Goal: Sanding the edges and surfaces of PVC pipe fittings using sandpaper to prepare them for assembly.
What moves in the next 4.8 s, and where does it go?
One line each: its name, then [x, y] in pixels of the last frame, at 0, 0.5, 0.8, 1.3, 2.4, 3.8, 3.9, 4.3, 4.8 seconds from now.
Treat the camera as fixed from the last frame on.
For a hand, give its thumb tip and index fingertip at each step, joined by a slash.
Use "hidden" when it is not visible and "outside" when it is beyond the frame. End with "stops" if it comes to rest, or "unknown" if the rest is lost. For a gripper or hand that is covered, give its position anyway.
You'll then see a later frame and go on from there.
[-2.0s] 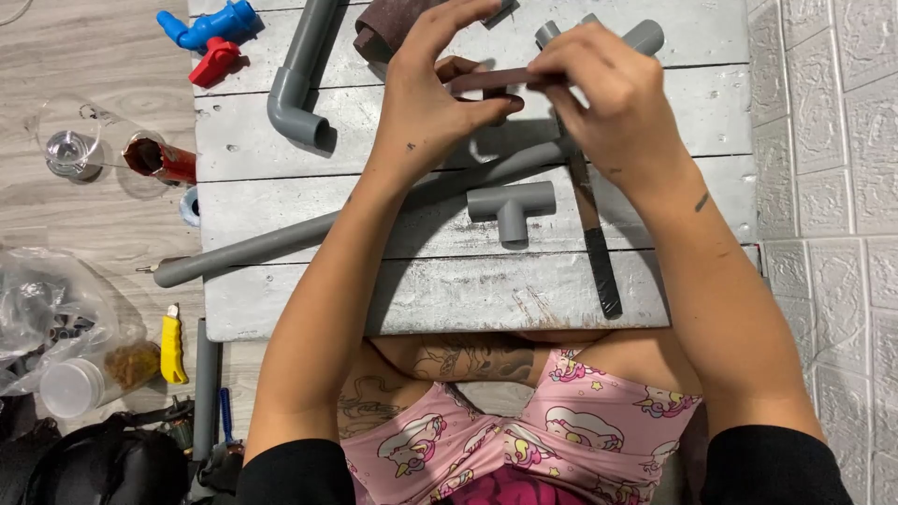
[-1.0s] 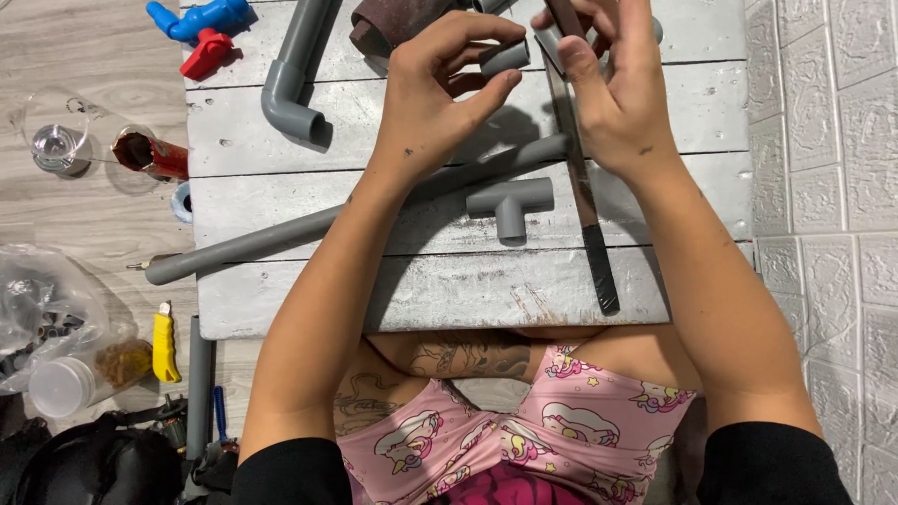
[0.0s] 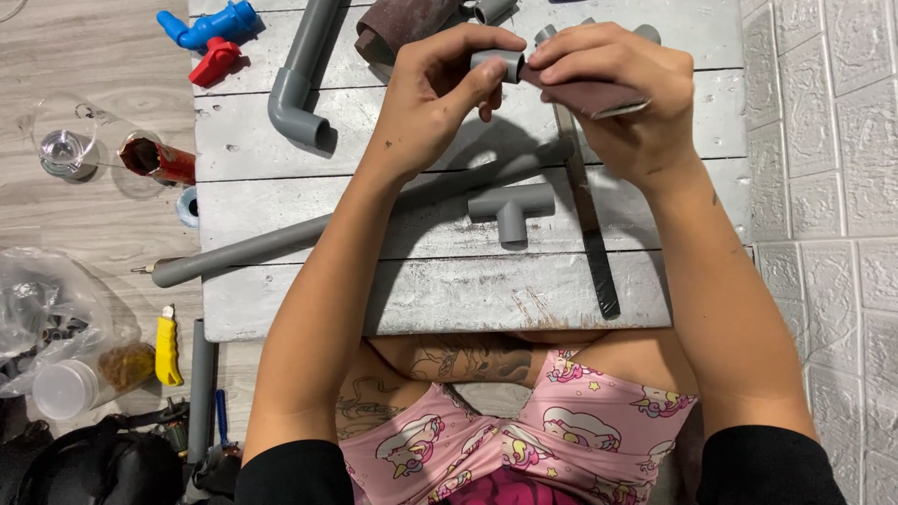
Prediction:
short gray PVC pipe piece: [498, 66] [498, 68] [505, 70] [503, 60] [499, 65] [494, 43] [495, 45] [496, 52] [507, 59]
folded brown sandpaper: [586, 93] [595, 48] [593, 35] [620, 23] [582, 54] [521, 28] [520, 32] [519, 24] [541, 22]
left hand: [503, 61]/[522, 50] [512, 66]/[521, 51] [525, 81]/[530, 48] [522, 71]/[518, 41] [513, 79]/[504, 17] [506, 49]/[497, 27] [509, 53]/[498, 29] [510, 61]/[506, 29] [515, 70]/[517, 42]
right hand: [545, 85]/[545, 80] [542, 70]/[539, 65] [558, 51]/[574, 46] [598, 28]/[595, 25] [607, 42]/[622, 29] [516, 92]/[545, 75] [514, 93]/[534, 45] [520, 77]/[533, 45] [513, 84]/[561, 8]

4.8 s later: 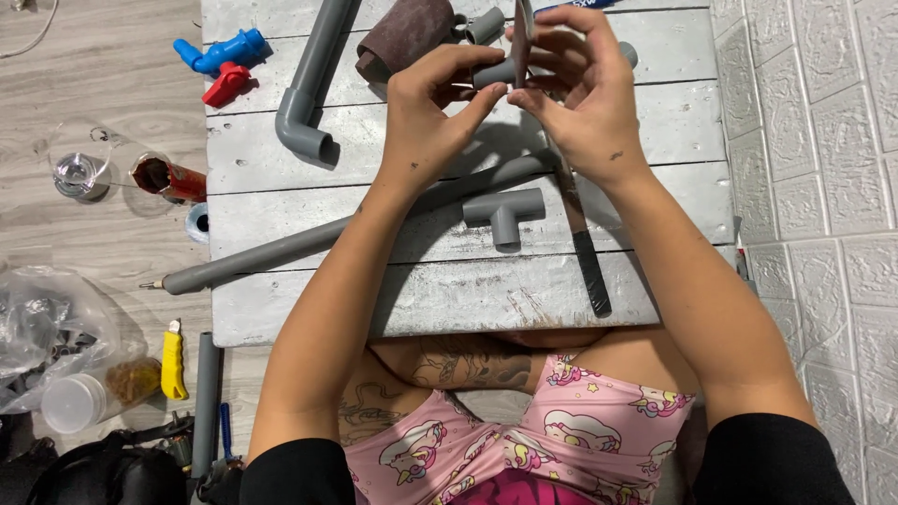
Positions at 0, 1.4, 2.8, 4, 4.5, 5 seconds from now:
short gray PVC pipe piece: [494, 74] [499, 81] [471, 57] [482, 68] [486, 68] [469, 53]
folded brown sandpaper: [522, 41] [530, 82] [500, 75] [505, 65] [528, 46] [542, 52]
left hand: [501, 84]/[503, 59] [510, 92]/[509, 60] [482, 65]/[475, 36] [494, 75]/[488, 51] [493, 73]/[492, 36] [475, 60]/[475, 28]
right hand: [500, 96]/[540, 28] [509, 83]/[518, 45] [504, 94]/[500, 47] [503, 112]/[513, 37] [557, 80]/[512, 23] [556, 63]/[551, 37]

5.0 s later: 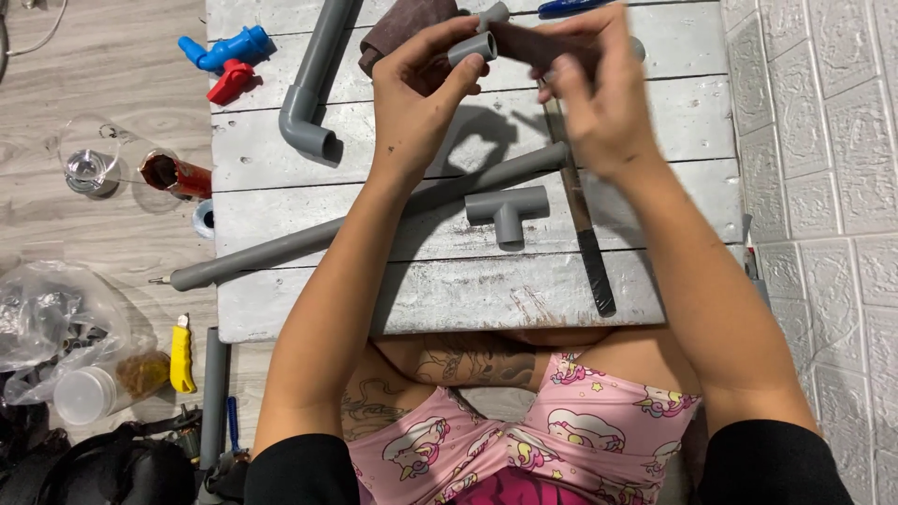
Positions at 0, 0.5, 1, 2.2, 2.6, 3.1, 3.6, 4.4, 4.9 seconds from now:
short gray PVC pipe piece: [473, 49] [495, 73] [512, 97] [483, 58] [486, 59] [489, 67] [479, 61] [490, 70] [509, 93]
folded brown sandpaper: [547, 48] [585, 54] [644, 83] [509, 48] [511, 61] [512, 70] [509, 77] [519, 70] [518, 58]
left hand: [479, 56]/[480, 24] [497, 86]/[493, 41] [508, 113]/[510, 52] [491, 64]/[492, 37] [493, 74]/[491, 35] [501, 77]/[496, 43] [493, 70]/[484, 41] [506, 83]/[499, 50] [523, 103]/[522, 77]
right hand: [561, 59]/[557, 32] [604, 54]/[596, 7] [617, 91]/[610, 60] [500, 99]/[527, 48] [512, 89]/[522, 8] [505, 108]/[513, 23] [502, 110]/[509, 25] [515, 104]/[518, 19] [532, 123]/[519, 24]

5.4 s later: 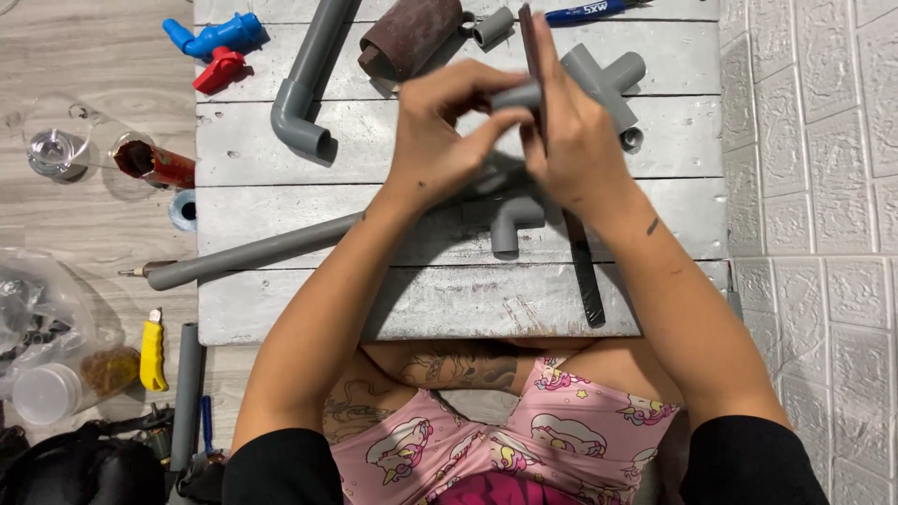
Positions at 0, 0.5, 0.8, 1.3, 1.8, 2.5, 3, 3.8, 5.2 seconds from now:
short gray PVC pipe piece: [515, 98] [525, 194] [526, 233] [505, 112] [478, 63] [501, 73] [505, 77] [507, 84] [508, 88]
folded brown sandpaper: [533, 67] [529, 94] [531, 69] [561, 32] [546, 65] [531, 65] stops
left hand: [530, 111]/[527, 81] [520, 210]/[540, 184] [511, 255]/[544, 227] [499, 127]/[492, 82] [477, 74]/[482, 29] [510, 89]/[499, 59] [516, 94]/[508, 63] [518, 103]/[508, 71] [518, 101]/[513, 72]
right hand: [529, 115]/[543, 28] [530, 107]/[512, 48] [541, 111]/[518, 45] [552, 86]/outside [534, 101]/[552, 15] [529, 106]/[548, 33] [531, 101]/[540, 29] [544, 74]/[536, 12] [495, 124]/[541, 20]

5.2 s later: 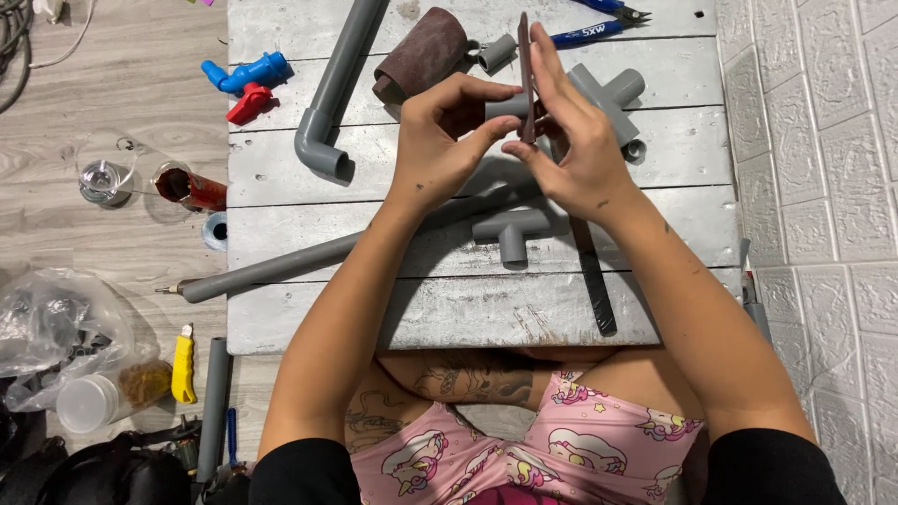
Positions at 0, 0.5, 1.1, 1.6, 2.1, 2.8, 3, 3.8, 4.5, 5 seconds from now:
short gray PVC pipe piece: [507, 108] [479, 83] [480, 80] [508, 104] [488, 87] [491, 92] [499, 95] [510, 114] [511, 113] [497, 93]
folded brown sandpaper: [526, 80] [504, 97] [503, 86] [510, 75] [517, 74] [516, 89] [523, 89] [537, 92] [531, 109] [526, 90]
left hand: [517, 119]/[511, 93] [493, 94]/[482, 72] [490, 91]/[481, 69] [518, 120]/[509, 93] [499, 98]/[495, 72] [502, 96]/[500, 77] [505, 110]/[510, 76] [519, 124]/[519, 97] [513, 106]/[524, 129] [505, 99]/[511, 82]
right hand: [497, 141]/[533, 46] [496, 151]/[509, 73] [513, 136]/[510, 72] [532, 116]/[516, 54] [537, 119]/[537, 45] [518, 118]/[521, 57] [522, 114]/[527, 56] [517, 133]/[533, 59] [525, 129]/[533, 81] [522, 113]/[532, 61]

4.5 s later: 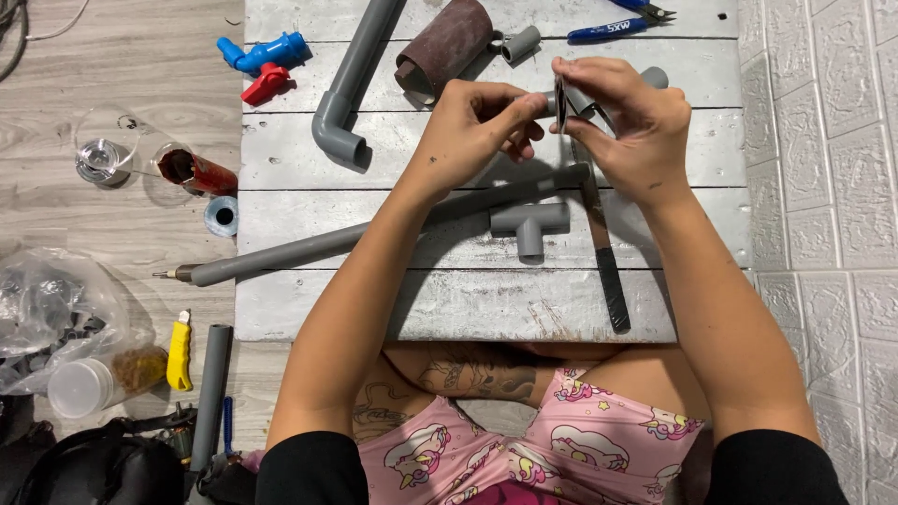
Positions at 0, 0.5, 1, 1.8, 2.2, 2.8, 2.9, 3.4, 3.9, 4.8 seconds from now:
short gray PVC pipe piece: [540, 104] [527, 83] [532, 86] [534, 91] [537, 91] [547, 93] [543, 90] [534, 83] [538, 90] [531, 89]
folded brown sandpaper: [561, 101] [556, 81] [557, 77] [570, 81] [569, 79] [567, 75] [564, 73] [564, 76] [567, 90] [568, 97]
left hand: [544, 96]/[551, 121] [536, 89]/[541, 73] [540, 95]/[543, 72] [539, 102]/[546, 73] [541, 101]/[548, 74] [537, 102]/[554, 82] [533, 99]/[550, 78] [543, 95]/[540, 58] [548, 102]/[547, 70] [540, 100]/[537, 70]
right hand: [553, 121]/[565, 72] [551, 104]/[565, 52] [545, 108]/[567, 48] [543, 114]/[574, 50] [545, 108]/[565, 51] [542, 115]/[543, 68] [540, 117]/[550, 59] [549, 106]/[569, 46] [546, 107]/[564, 58] [544, 109]/[570, 64]

